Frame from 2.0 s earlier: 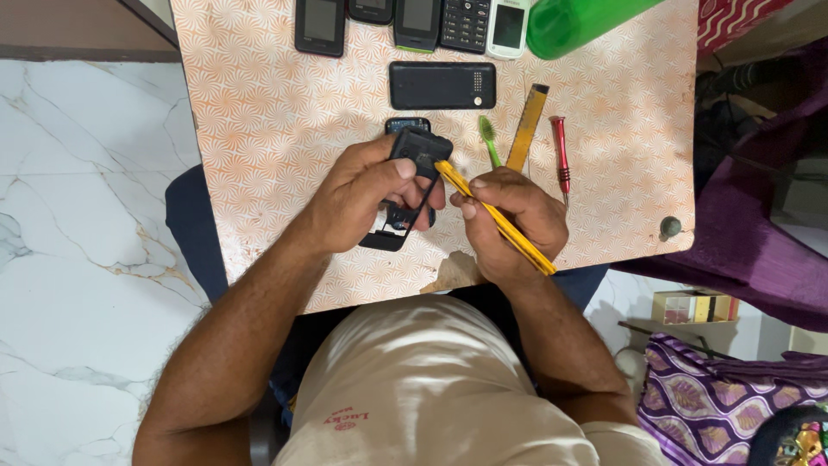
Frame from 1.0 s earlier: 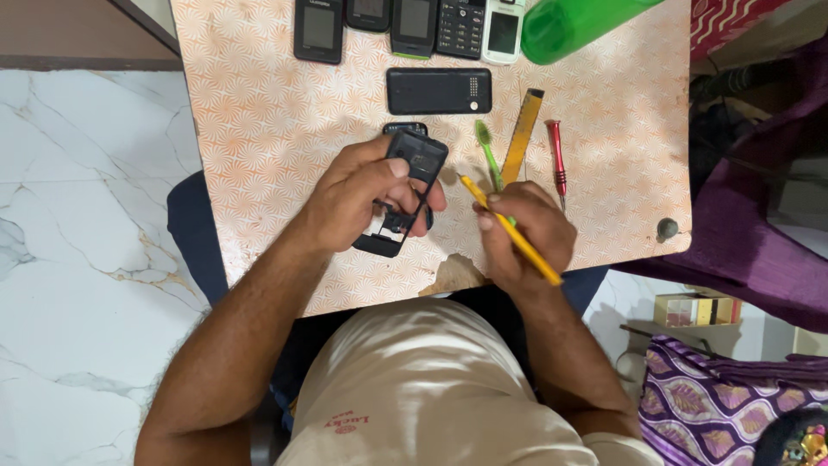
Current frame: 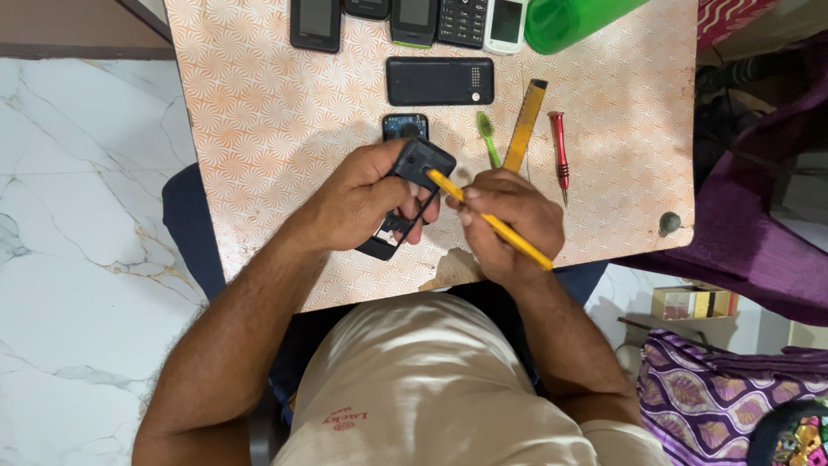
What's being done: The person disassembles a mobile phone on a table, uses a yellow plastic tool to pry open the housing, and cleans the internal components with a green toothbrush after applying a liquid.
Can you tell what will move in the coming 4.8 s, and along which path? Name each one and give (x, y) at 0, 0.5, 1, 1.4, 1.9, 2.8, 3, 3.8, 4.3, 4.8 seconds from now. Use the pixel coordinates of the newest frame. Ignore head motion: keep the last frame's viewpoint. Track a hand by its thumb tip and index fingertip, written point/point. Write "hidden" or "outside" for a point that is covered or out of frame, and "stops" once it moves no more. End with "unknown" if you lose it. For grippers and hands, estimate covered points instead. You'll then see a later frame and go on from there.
black phone housing frame: (405, 198) (405, 196) (403, 194) (406, 194) (404, 192) (402, 190) (400, 191) (405, 184) (410, 180) (412, 175)
left hand: (404, 193)/(419, 192) (403, 194)/(418, 190) (403, 188)/(423, 184) (406, 185)/(430, 180) (408, 182)/(434, 176) (406, 181)/(430, 173) (406, 179)/(426, 175) (408, 176)/(430, 161) (407, 170)/(425, 166) (420, 166)/(438, 147)
right hand: (463, 201)/(474, 194) (463, 199)/(476, 193) (466, 195)/(477, 188) (464, 194)/(476, 188) (466, 195)/(479, 189) (459, 199)/(470, 189) (459, 199)/(471, 189) (474, 191)/(487, 183) (467, 193)/(477, 182) (465, 193)/(479, 182)

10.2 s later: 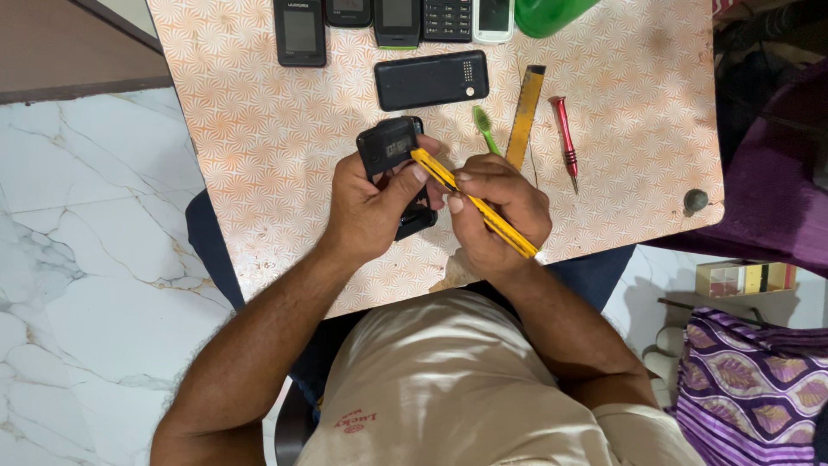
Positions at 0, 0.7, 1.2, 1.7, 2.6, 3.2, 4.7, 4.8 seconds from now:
black phone housing frame: (397, 175) (408, 183) (410, 186) (416, 192) (414, 194) (392, 177) (407, 207) (408, 209)
yellow utility knife: (475, 202) (485, 219) (492, 220) (488, 223) (514, 217) (511, 207) (536, 240) (531, 239)
left hand: (424, 168)/(434, 149) (432, 183)/(438, 174) (435, 187)/(440, 172) (440, 198)/(449, 173) (440, 194)/(441, 179) (414, 172)/(404, 142) (408, 191)/(454, 193) (407, 193)/(454, 196)
right hand: (454, 193)/(466, 179) (462, 214)/(466, 198) (467, 214)/(472, 199) (468, 204)/(466, 201) (486, 197)/(500, 195) (491, 201)/(489, 192) (518, 220)/(530, 213) (510, 217)/(522, 209)

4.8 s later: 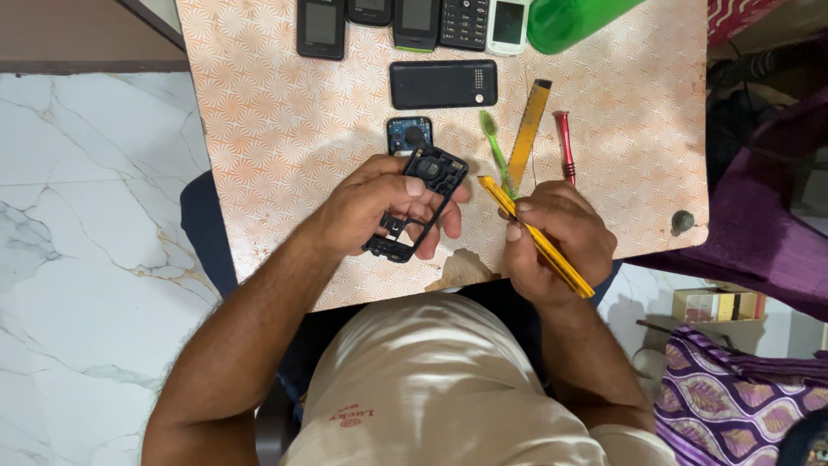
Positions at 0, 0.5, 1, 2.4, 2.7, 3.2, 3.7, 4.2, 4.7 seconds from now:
black phone housing frame: (415, 203) (413, 206) (414, 207) (414, 203) (412, 198) (405, 180) stops
yellow utility knife: (537, 237) (495, 217) (496, 220) (496, 217) (494, 211) stops
left hand: (417, 187)/(460, 194) (414, 200)/(458, 202) (412, 200)/(457, 204) (415, 198)/(457, 200) (415, 181)/(457, 192) (361, 115)/(450, 170) (366, 120)/(450, 176) (363, 121)/(446, 171) (368, 124)/(444, 170)
right hand: (517, 215)/(531, 208) (480, 208)/(482, 194) (479, 202)/(481, 191) stops

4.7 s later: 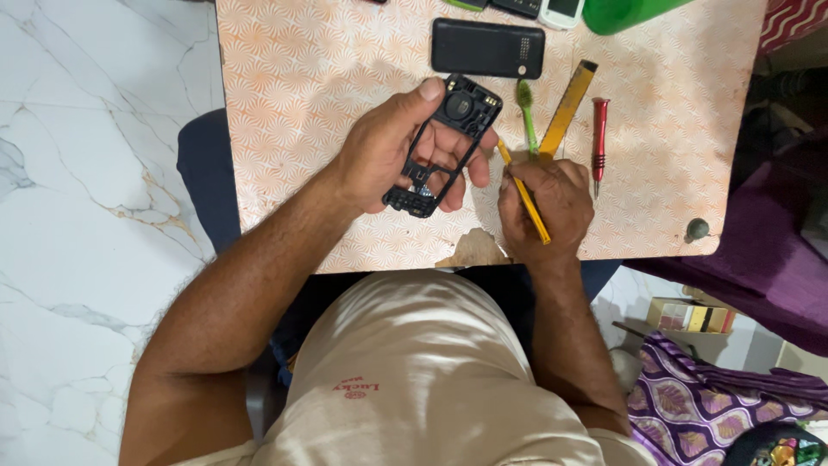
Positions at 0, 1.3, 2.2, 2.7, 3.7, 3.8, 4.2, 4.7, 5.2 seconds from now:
black phone housing frame: (442, 145) (457, 164) (459, 168) (451, 180) (440, 188) (440, 184) (428, 166) (436, 176) (434, 177)
yellow utility knife: (524, 192) (577, 210) (562, 198) (545, 202) (530, 226) (532, 225) (528, 211) (520, 197) (520, 197)
green toothbrush: (532, 142) (532, 142) (532, 142) (532, 142) (532, 142) (532, 142) (532, 142) (541, 136) (553, 126)
left hand: (424, 76)/(486, 142) (487, 171)/(483, 144) (454, 160)/(478, 136) (459, 177)/(461, 151) (463, 186)/(462, 175) (465, 181)/(462, 172) (455, 159)/(453, 150) (461, 173)/(460, 159) (458, 174)/(458, 161)
right hand: (508, 177)/(515, 166) (556, 191)/(580, 180) (557, 196)/(556, 178) (534, 192)/(529, 177) (509, 207)/(525, 202) (508, 206)/(523, 203) (513, 188)/(524, 177) (535, 148)/(553, 135) (544, 140)/(562, 129)

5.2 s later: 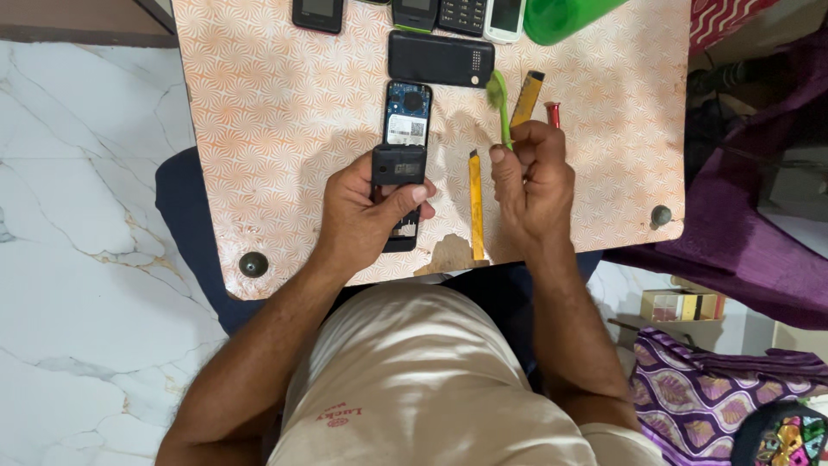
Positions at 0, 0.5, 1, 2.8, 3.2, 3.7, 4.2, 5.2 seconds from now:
black phone housing frame: (397, 194) (409, 194) (449, 184) (482, 169) stops
green toothbrush: (506, 135) (498, 132) (527, 154) hidden (622, 94) outside outside (776, 18)
green plastic bottle: (563, 16) (563, 16) (563, 16) outside outside outside outside outside
small black bottle cap: hidden hidden hidden hidden (616, 113) (800, 147) stops
left hand: (420, 189)/(419, 176) (430, 193)/(417, 158) (461, 192)/(434, 140) (615, 8)/outside (610, 18)/outside (606, 35)/outside (594, 34)/outside (607, 53)/outside
right hand: (499, 149)/(514, 136) (495, 156)/(504, 124) (509, 164)/(539, 121) outside (579, 113)/(604, 105) outside outside outside

